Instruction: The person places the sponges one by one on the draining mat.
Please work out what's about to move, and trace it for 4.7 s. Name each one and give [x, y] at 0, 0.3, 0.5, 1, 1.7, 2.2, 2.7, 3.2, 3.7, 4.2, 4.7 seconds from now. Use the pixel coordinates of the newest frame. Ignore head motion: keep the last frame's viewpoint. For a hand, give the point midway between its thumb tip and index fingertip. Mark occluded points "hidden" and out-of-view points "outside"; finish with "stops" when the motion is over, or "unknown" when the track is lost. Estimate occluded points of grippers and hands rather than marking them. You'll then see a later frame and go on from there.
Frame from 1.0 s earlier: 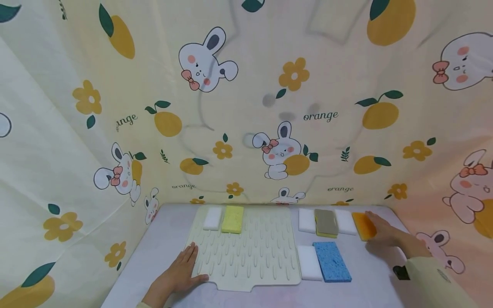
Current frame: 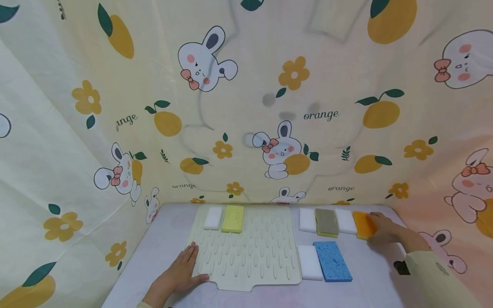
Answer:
orange sponge: [366, 225] [366, 225] [366, 225] [366, 225] [367, 225] [368, 223] [351, 220] [328, 221] [311, 221] [296, 222] [280, 223]
right hand: [372, 229] [373, 227] [373, 227] [373, 227] [374, 228] [377, 226] [358, 223] [336, 223] [317, 223] [302, 224] [288, 225]

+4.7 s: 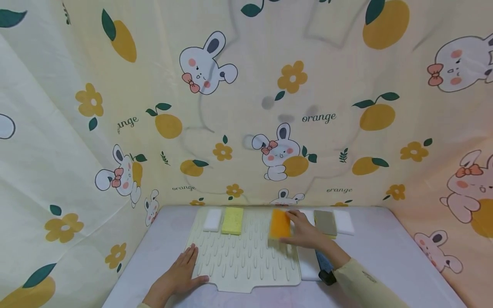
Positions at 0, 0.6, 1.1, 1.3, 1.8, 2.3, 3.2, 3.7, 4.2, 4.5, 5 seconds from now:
orange sponge: [280, 224] [267, 225] [259, 222] stops
right hand: [287, 226] [274, 225] [265, 222] [264, 222] [262, 221] [261, 221] [265, 219] [275, 218] [285, 218] [290, 218] [305, 217]

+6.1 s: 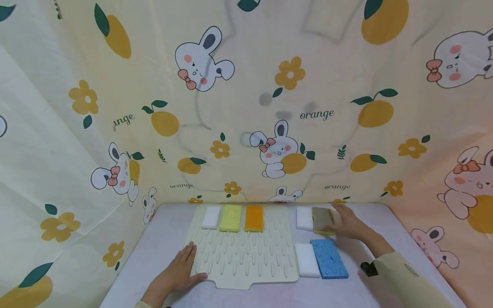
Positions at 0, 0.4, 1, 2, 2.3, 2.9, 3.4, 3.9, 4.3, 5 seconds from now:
white sponge: [338, 217] [338, 217] [338, 217] [340, 217] [342, 214] [335, 212] [317, 215] [298, 217] [290, 217] [280, 217]
right hand: [332, 214] [339, 214] [344, 215] [345, 217] [347, 213] [338, 212] [321, 215] [303, 216] [294, 216] [285, 217]

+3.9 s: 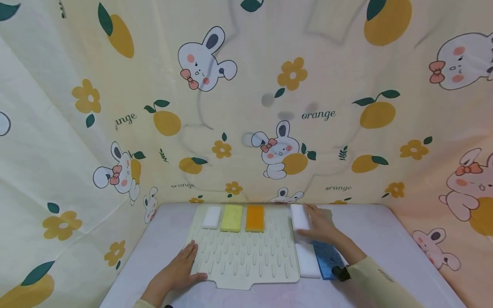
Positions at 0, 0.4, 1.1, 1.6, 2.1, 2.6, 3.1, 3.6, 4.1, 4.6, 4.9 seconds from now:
white sponge: [300, 217] [291, 217] [281, 217] [276, 218] stops
right hand: [304, 216] [295, 217] [286, 217] [281, 218] [280, 218] [281, 219] [286, 220] [302, 224] [319, 238] [328, 249] [333, 255]

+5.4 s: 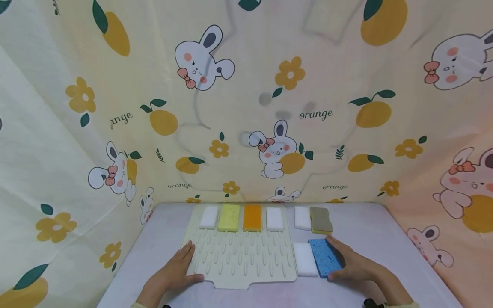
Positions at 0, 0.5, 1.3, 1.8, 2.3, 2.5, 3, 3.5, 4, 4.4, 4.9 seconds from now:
blue sponge: [327, 258] [327, 259] [327, 250] [311, 245] [291, 242] [284, 241] [268, 240] [255, 242] [239, 243] [225, 246] [212, 249]
right hand: [331, 255] [331, 257] [332, 249] [316, 244] [297, 242] [290, 241] [275, 240] [261, 242] [245, 243] [232, 245] [220, 248]

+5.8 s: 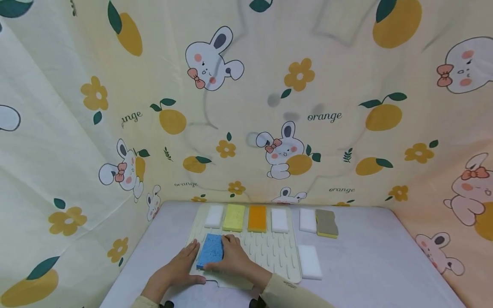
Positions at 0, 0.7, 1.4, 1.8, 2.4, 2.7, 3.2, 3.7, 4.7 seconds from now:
right hand: [218, 250] [222, 249] [245, 242] [260, 237] [284, 234] [298, 230] [317, 223] [329, 220] [331, 221]

